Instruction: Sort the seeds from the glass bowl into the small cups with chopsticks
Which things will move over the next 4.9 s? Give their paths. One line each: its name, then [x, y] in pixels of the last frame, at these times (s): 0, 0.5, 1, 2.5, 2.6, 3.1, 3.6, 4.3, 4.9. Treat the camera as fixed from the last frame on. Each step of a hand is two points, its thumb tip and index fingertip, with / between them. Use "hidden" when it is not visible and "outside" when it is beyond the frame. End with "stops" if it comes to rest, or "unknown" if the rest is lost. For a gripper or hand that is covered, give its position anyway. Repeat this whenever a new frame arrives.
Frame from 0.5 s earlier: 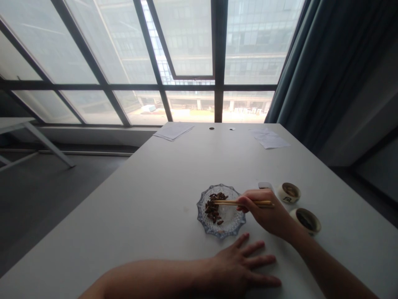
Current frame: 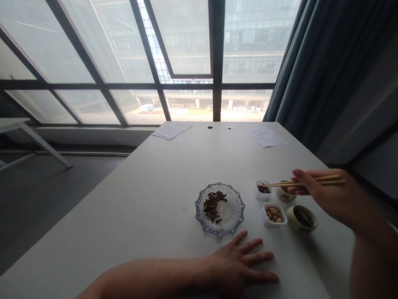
pair of wooden chopsticks: [303, 182] [277, 191] [244, 213] [254, 206] [247, 210] [248, 207] [312, 177] [257, 194] [249, 197]
right hand: [290, 173]/[291, 181] [267, 184]/[265, 193] [234, 211]/[242, 226] [243, 201]/[248, 214] [236, 206]/[243, 220] [240, 200]/[249, 218] [299, 165]/[299, 173] [248, 189]/[252, 201] [240, 190]/[247, 204]

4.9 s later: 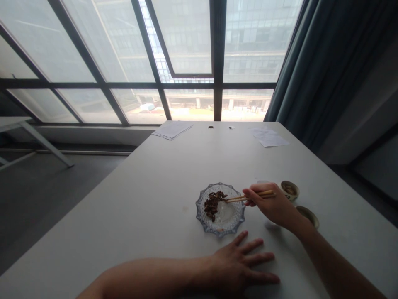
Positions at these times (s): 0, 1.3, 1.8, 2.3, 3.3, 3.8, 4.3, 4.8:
pair of wooden chopsticks: [251, 197] [253, 195] [250, 198] [251, 197] [254, 196] [255, 195] [311, 180] [268, 192]
dark seed: hidden hidden hidden hidden [226, 203] [226, 203] [266, 185] hidden
right hand: [241, 190]/[248, 204] [245, 187]/[249, 197] [243, 194]/[247, 205] [242, 194]/[245, 206] [246, 192]/[249, 202] [246, 188]/[248, 195] [297, 168]/[299, 177] [257, 187]/[256, 192]

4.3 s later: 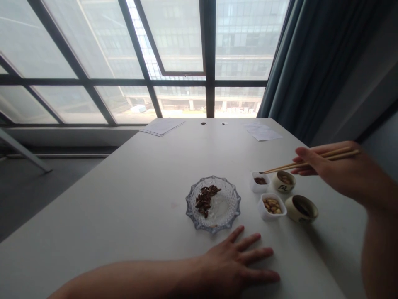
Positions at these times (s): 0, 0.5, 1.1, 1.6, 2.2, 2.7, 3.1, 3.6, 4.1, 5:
pair of wooden chopsticks: [309, 163] [264, 177] [244, 183] [302, 164] [258, 181] [245, 186] [254, 181] [299, 163] [252, 183] [258, 178]
left hand: [257, 298]/[278, 279] [251, 296]/[279, 278] outside/[278, 278] [253, 296]/[279, 278] [251, 296]/[278, 277] [249, 294]/[277, 278] [249, 293]/[277, 277] [251, 297]/[279, 278] stops
right hand: [294, 150]/[296, 161] [251, 172]/[251, 179] [234, 178]/[236, 184] [283, 155]/[288, 163] [245, 180]/[247, 189] [233, 183]/[242, 193] [243, 177]/[249, 187] [280, 156]/[285, 166] [240, 184]/[242, 190] [245, 173]/[247, 179]

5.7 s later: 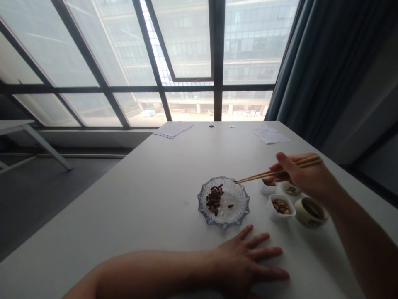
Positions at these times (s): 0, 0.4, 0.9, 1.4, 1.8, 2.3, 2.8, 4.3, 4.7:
pair of wooden chopsticks: [279, 171] [317, 162] [270, 187] [259, 190] [324, 160] [307, 164] [248, 196] [268, 183] [259, 212]
dark seed: [231, 206] [231, 206] [231, 206] [230, 207] [263, 168] hidden hidden hidden hidden
left hand: [263, 294]/[289, 275] [264, 295]/[288, 274] [264, 292]/[289, 275] [261, 289]/[288, 275] [263, 293]/[288, 275] outside/[289, 276] [266, 294]/[289, 276] outside/[288, 274] outside/[278, 295]
right hand: [272, 154]/[271, 169] [301, 149]/[305, 161] [258, 182]/[261, 190] [246, 183]/[252, 192] [305, 146]/[304, 159] [288, 152]/[287, 163] [236, 191]/[242, 202] [267, 172]/[260, 181] [260, 205]/[252, 208]

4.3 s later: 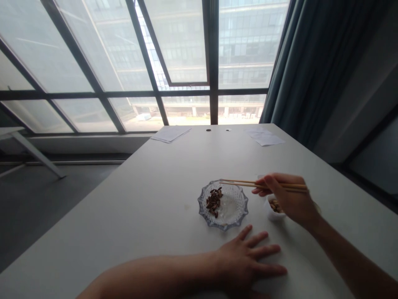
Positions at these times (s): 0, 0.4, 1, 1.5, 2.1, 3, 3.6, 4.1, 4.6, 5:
pair of wooden chopsticks: [265, 185] [258, 213] [270, 214] [312, 210] [260, 226] [252, 228] [256, 226] [306, 208] [260, 227] [253, 228]
left hand: outside/[287, 271] outside/[278, 292] outside/[261, 297] stops
right hand: [263, 175]/[258, 183] [258, 206]/[251, 209] [276, 205]/[267, 208] [315, 200]/[303, 201] [259, 218]/[253, 223] [251, 224]/[243, 227] [258, 220]/[249, 220] [310, 198]/[300, 200] [265, 217]/[255, 223] [258, 222]/[247, 224]

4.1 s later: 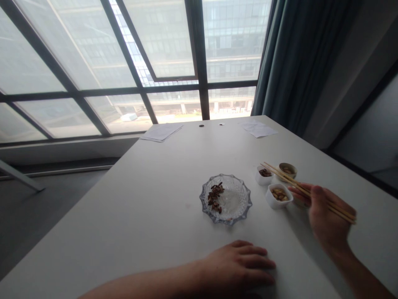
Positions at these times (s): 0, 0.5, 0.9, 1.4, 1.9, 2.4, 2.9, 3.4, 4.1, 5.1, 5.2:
pair of wooden chopsticks: [309, 193] [267, 217] [259, 218] [257, 218] [266, 215] [309, 194] [262, 218] [259, 219] [307, 192] [256, 217] [257, 217]
right hand: [312, 183]/[302, 186] [271, 207]/[260, 213] [264, 212]/[253, 216] [261, 210]/[250, 215] [269, 206]/[261, 209] [311, 183]/[301, 186] [263, 211]/[254, 216] [259, 213]/[249, 217] [306, 184]/[299, 186] [256, 213]/[247, 219] [259, 211]/[249, 217]

